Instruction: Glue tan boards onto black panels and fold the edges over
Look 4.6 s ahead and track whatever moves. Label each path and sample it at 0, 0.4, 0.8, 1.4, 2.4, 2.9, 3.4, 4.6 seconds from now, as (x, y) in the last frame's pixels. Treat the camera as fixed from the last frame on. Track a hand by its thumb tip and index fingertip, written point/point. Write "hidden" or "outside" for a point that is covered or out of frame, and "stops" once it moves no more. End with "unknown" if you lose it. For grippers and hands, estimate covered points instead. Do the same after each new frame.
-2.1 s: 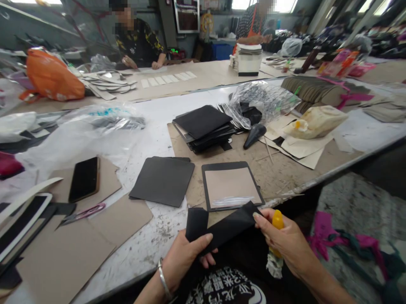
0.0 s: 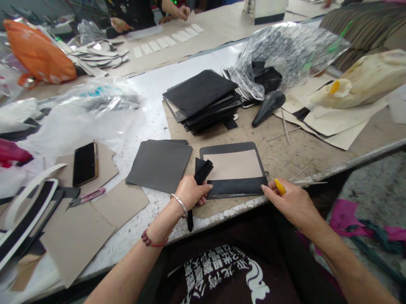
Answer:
yellow-tipped glue bottle: (281, 188) (281, 188) (279, 188) (279, 187) (277, 187) (277, 184) (279, 188) (263, 206)
bunch of black fabric strips: (195, 186) (198, 185) (197, 186) (198, 188) (197, 187) (198, 188) (199, 186) (207, 220)
left hand: (211, 186)/(207, 190) (212, 186)/(207, 190) (212, 187)/(206, 190) (211, 187)/(207, 190) (210, 187)/(206, 188) (210, 188)/(207, 189) (211, 188)/(208, 188) (206, 213)/(225, 197)
right hand: (265, 187)/(272, 195) (265, 187)/(272, 195) (265, 187)/(272, 194) (266, 185)/(271, 193) (263, 186)/(271, 193) (265, 185)/(271, 190) (266, 188)/(269, 187) (261, 197)/(249, 186)

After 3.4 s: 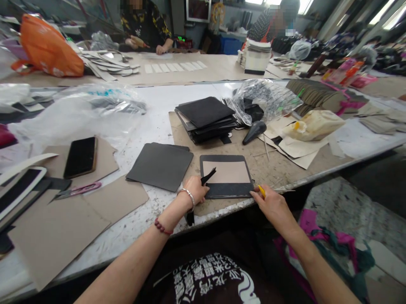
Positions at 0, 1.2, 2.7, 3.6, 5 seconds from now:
black panel with tan board: (226, 177) (226, 177) (226, 177) (229, 172) (221, 149)
yellow-tipped glue bottle: (263, 193) (251, 205) (255, 197) (273, 203) (272, 181)
black fabric strip: (228, 190) (227, 189) (227, 189) (231, 187) (224, 165)
bunch of black fabric strips: (198, 187) (203, 217) (203, 217) (183, 197) (189, 189)
left hand: (208, 189)/(207, 189) (205, 210)/(221, 197) (209, 208)/(221, 197) (195, 186)/(194, 184) (207, 167)/(200, 178)
right hand: (253, 192)/(255, 192) (250, 198)/(240, 189) (249, 193)/(250, 196) (255, 179)/(264, 190) (251, 160)/(260, 168)

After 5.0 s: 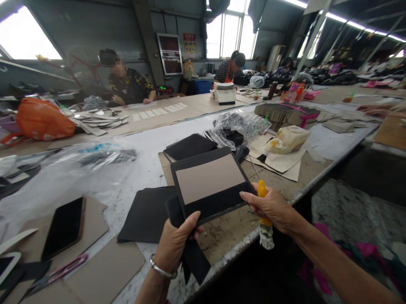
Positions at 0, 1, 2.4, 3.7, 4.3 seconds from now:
black panel with tan board: (211, 184) (215, 185) (217, 190) (212, 206) (211, 207)
yellow-tipped glue bottle: (265, 211) (269, 212) (258, 246) (210, 218) (211, 218)
black fabric strip: (217, 203) (221, 207) (232, 211) (206, 228) (208, 230)
bunch of black fabric strips: (187, 241) (200, 265) (206, 257) (190, 251) (191, 253)
left hand: (200, 211)/(196, 224) (210, 217)/(207, 241) (211, 214)/(210, 220) (195, 214)/(197, 233) (194, 214)/(197, 235)
right hand: (240, 194)/(251, 198) (246, 201)/(256, 204) (236, 211)/(247, 218) (206, 225)/(206, 221) (205, 225)/(205, 228)

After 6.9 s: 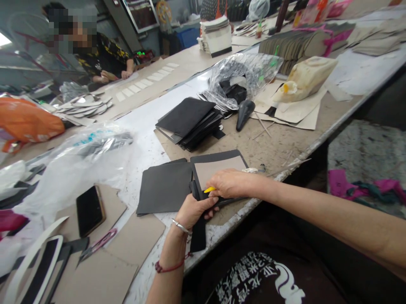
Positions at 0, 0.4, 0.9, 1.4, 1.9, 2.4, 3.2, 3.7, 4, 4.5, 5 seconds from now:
yellow-tipped glue bottle: (212, 189) (215, 186) (257, 179) (252, 183) (250, 185) (258, 177) (259, 173) (260, 175) (259, 174) (273, 173) (292, 197)
black fabric strip: (223, 198) (224, 198) (228, 192) (229, 194) (223, 193) (224, 190) (225, 190) (227, 191) (228, 190) (234, 189) (236, 189)
bunch of black fabric strips: (199, 221) (199, 225) (201, 226) (204, 228) (202, 223) (201, 222) (203, 227) (205, 228) (208, 226) (211, 224) (212, 227)
right hand: (212, 194)/(212, 193) (215, 186)/(214, 188) (253, 179)/(247, 179) (256, 182)/(250, 185) (252, 186)/(247, 185) (251, 178)/(246, 176) (251, 176)/(249, 173) (252, 177)/(250, 173) (253, 177)/(250, 173) (265, 172)/(262, 172) (260, 175)/(272, 182)

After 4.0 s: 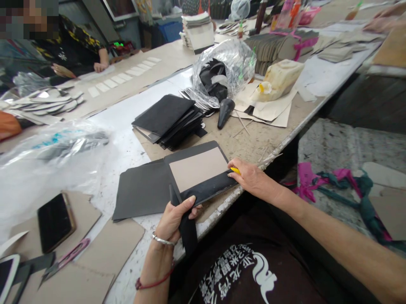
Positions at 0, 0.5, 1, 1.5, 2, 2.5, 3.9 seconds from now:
black panel with tan board: (200, 172) (204, 174) (205, 170) (212, 165) (212, 166) (215, 169) (215, 175)
yellow-tipped glue bottle: (237, 171) (249, 168) (263, 189) (260, 188) (258, 193) (260, 193) (252, 183)
black fabric strip: (207, 187) (212, 188) (213, 188) (222, 181) (221, 185) (221, 187) (218, 195)
bunch of black fabric strips: (186, 225) (190, 225) (190, 226) (192, 219) (193, 217) (190, 219) (189, 201)
left hand: (196, 197)/(196, 204) (200, 195)/(199, 201) (200, 197)/(198, 201) (196, 195)/(194, 198) (191, 192)/(191, 203) (189, 190)/(190, 202) (193, 202)/(196, 193)
right hand: (231, 173)/(229, 170) (242, 168)/(240, 168) (235, 171)/(247, 177) (238, 174)/(251, 179) (237, 177)/(249, 182) (239, 179)/(247, 186) (240, 184)/(248, 191)

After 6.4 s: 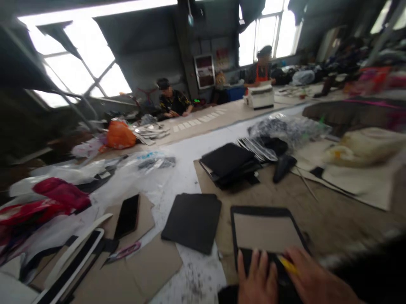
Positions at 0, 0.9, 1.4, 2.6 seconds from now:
black panel with tan board: (268, 241) (261, 236) (258, 235) (299, 251)
black fabric strip: (273, 260) (264, 259) (256, 254) (280, 272)
bunch of black fabric strips: (230, 295) (218, 277) (206, 263) (220, 258)

